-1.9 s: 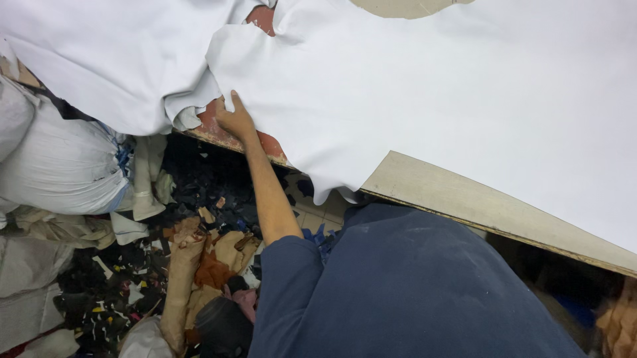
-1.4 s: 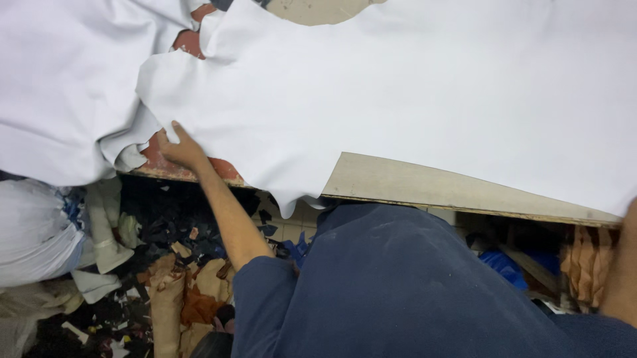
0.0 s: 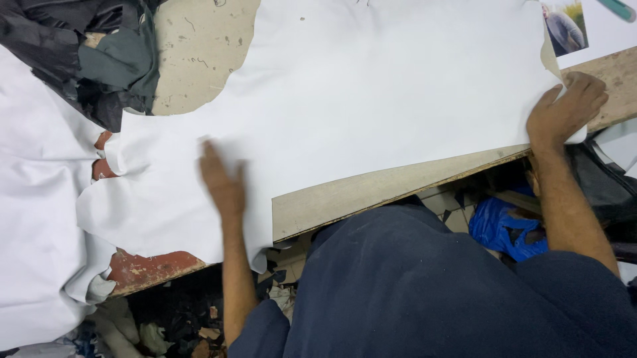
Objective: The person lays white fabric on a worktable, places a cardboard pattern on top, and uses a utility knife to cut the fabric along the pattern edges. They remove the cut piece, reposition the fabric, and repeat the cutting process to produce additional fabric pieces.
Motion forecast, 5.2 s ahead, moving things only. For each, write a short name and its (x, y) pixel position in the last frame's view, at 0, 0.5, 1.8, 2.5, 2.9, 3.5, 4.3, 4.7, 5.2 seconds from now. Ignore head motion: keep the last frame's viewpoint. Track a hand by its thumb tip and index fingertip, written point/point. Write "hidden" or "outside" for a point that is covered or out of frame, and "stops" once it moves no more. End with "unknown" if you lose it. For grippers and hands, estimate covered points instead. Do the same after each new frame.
white leather hide: (333, 109) (361, 96) (396, 137) stops
grey cardboard pattern: hidden hidden outside (469, 81) (281, 121) (264, 127) (253, 124) (249, 139) (280, 157)
left hand: (244, 165)/(209, 147) (271, 62)/(231, 53) (587, 80)/(601, 48) (347, 232)/(337, 225) (180, 185)/(133, 198) (232, 167)/(191, 175) (183, 172)/(145, 183) (272, 137)/(254, 111) (348, 109)/(336, 107)
right hand: (560, 93)/(571, 76) (542, 108)/(568, 78) (589, 23)/outside (458, 17)/outside (363, 29)/(354, 5) (334, 137)/(326, 99) (317, 144)/(304, 110) (322, 145)/(310, 116) (355, 163)/(359, 148)

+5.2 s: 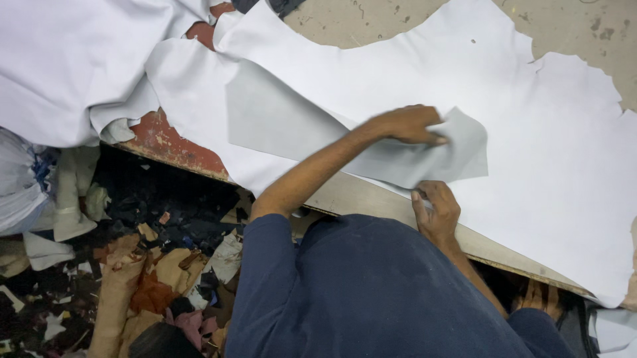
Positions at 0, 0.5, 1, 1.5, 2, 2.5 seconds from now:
grey cardboard pattern: (348, 139) (371, 86) (350, 98) (341, 92) stops
left hand: (444, 144)/(429, 133) (287, 39)/(303, 36) (220, 112)/(169, 115) (289, 122)/(254, 101) (298, 123)/(261, 102) (300, 126)/(260, 104)
right hand: (410, 192)/(420, 182) (460, 134)/(465, 130) (451, 51)/(454, 49) (398, 125)/(417, 89) (402, 151)/(427, 114) (413, 157)/(443, 123)

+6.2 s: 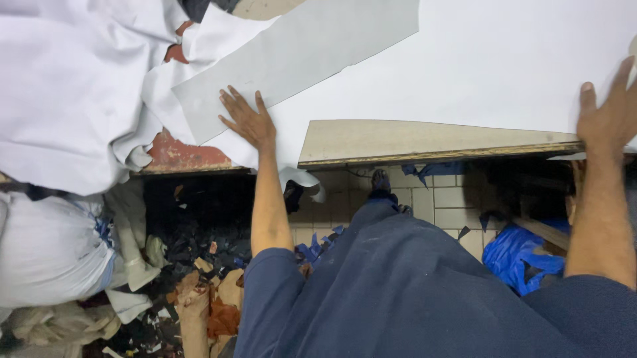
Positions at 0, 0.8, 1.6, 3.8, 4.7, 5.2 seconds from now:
white leather hide: (428, 70) (408, 81) (410, 70) (514, 119) (503, 126) (544, 124)
grey cardboard pattern: (304, 52) (289, 61) (289, 61) (289, 61) (392, 70) (414, 76)
left hand: (257, 89)/(224, 83) outside outside outside (507, 53)/(479, 13) (532, 65)/(502, 22)
right hand: (583, 85)/(634, 57) (581, 97)/outside (591, 91)/(615, 66) outside outside outside

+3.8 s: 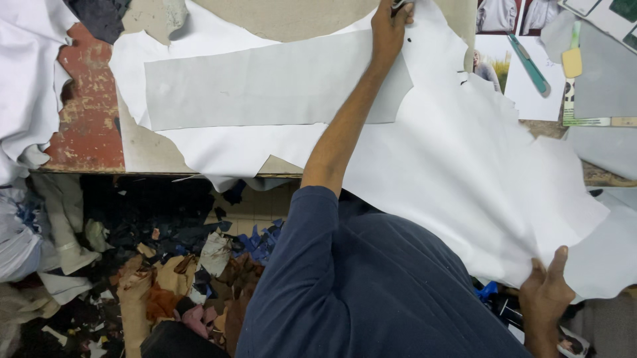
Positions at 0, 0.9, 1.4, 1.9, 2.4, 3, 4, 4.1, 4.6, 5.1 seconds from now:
white leather hide: (408, 139) (406, 142) (442, 143) (400, 147) (400, 147) (400, 147) (380, 159) (379, 163) (367, 163) (355, 158)
grey cardboard pattern: (279, 85) (288, 88) (301, 93) (300, 85) (306, 83) (300, 89) (291, 91) stops
left hand: outside (376, 87)/(351, 48) (392, 101)/(367, 60) (389, 91)/(364, 53) (286, 100)/(249, 80) (226, 92)/(197, 63) (153, 86)/(148, 95) (153, 88)/(153, 97) (154, 90)/(152, 97) (145, 91)/(137, 93)
right hand: (540, 263)/(567, 248) (501, 126)/(531, 101) (521, 120)/(533, 116) (409, 122)/(399, 106) (395, 114)/(387, 103) (406, 115)/(403, 107) (377, 118)/(389, 92) (376, 118)/(390, 92) (378, 120)/(394, 94) (382, 120)/(395, 96)

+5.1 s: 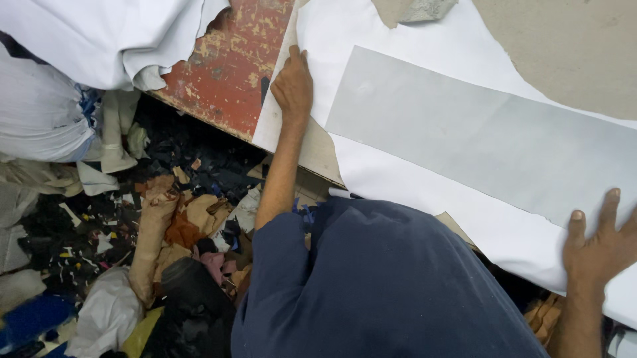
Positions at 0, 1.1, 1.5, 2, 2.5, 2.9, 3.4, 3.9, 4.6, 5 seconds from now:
left hand: (302, 53)/(292, 51) (417, 109)/(381, 60) (391, 97)/(350, 56) (335, 79)/(333, 78) (332, 75)/(326, 77) (331, 77)/(328, 64) (331, 88)/(343, 76) (334, 84)/(344, 70) (433, 138)/(438, 115) (611, 199)/outside
right hand: (575, 216)/(611, 199) (570, 213)/(621, 198) (562, 218)/(614, 198) (552, 231)/(604, 222) (554, 231)/(604, 221) (559, 247)/(605, 240) (555, 245)/(601, 240) (560, 242)/(607, 236) (513, 268)/(542, 261) outside

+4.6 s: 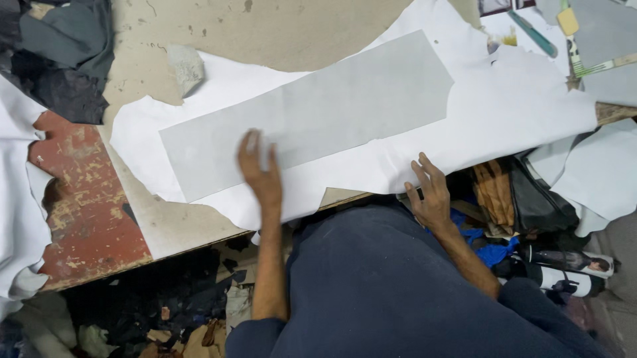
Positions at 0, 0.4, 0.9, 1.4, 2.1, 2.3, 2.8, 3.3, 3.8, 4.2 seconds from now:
teal utility knife: (533, 34) (533, 34) (513, 16) (433, 35) (432, 44) (458, 86) (465, 114) (447, 124) (491, 109) (358, 55)
left hand: (272, 145)/(258, 130) (409, 92)/(402, 67) (431, 88)/(407, 45) (434, 91)/(410, 41) (435, 86)/(413, 39) (436, 89)/(412, 43) (434, 95)/(438, 71) (432, 106)/(450, 88) (415, 95)/(434, 70) (393, 100)/(361, 67)
right hand: (406, 182)/(414, 162) (535, 69)/(539, 48) (516, 21)/(521, 15) (433, 45)/(430, 25) (432, 53)/(427, 36) (457, 93)/(449, 74) (461, 112)/(459, 95) (444, 117)/(452, 101) (481, 107)/(474, 89) (360, 54)/(352, 49)

